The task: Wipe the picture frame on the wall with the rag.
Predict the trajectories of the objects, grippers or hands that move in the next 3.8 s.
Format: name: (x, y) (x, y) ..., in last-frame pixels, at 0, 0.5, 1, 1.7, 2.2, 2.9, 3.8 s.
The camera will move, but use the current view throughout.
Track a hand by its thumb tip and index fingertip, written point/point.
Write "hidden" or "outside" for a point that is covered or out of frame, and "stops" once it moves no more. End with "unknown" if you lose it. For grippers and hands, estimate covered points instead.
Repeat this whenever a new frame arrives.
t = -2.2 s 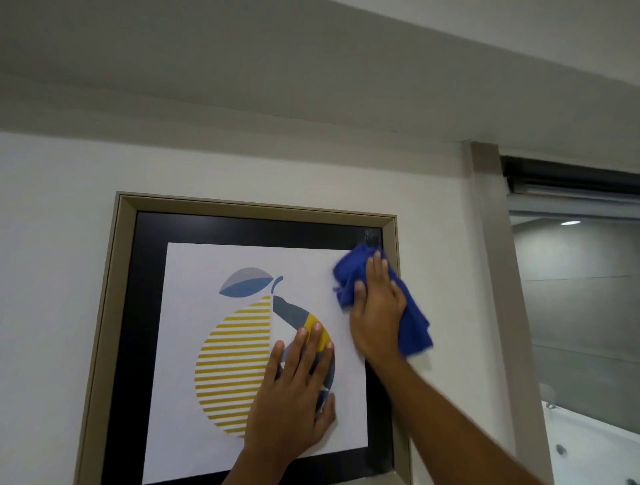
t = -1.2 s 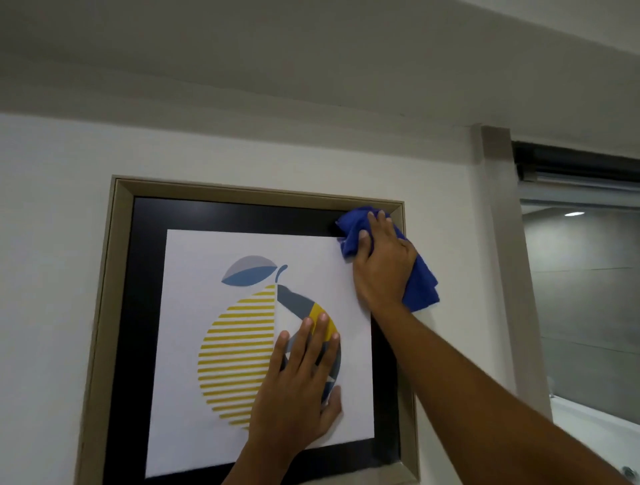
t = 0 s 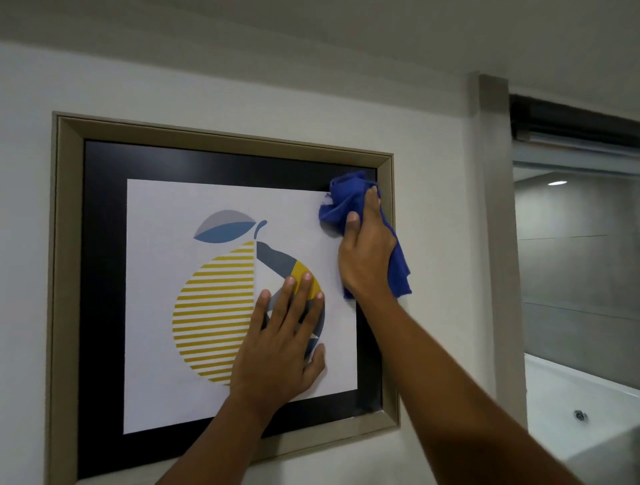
blue rag: (365, 230) (365, 365) (364, 251) (356, 363) (359, 222) (364, 301) (450, 475)
left hand: (319, 342)/(312, 291) (322, 342)/(312, 291) (314, 335)/(312, 288) (320, 338)/(311, 290) (312, 335)/(312, 289) (312, 337)/(312, 289) outside/(404, 426)
right hand: (355, 212)/(374, 190) (346, 344)/(369, 314) (361, 251)/(377, 223) (353, 368)/(377, 335) (355, 217)/(368, 193) (344, 284)/(369, 250) outside/(432, 445)

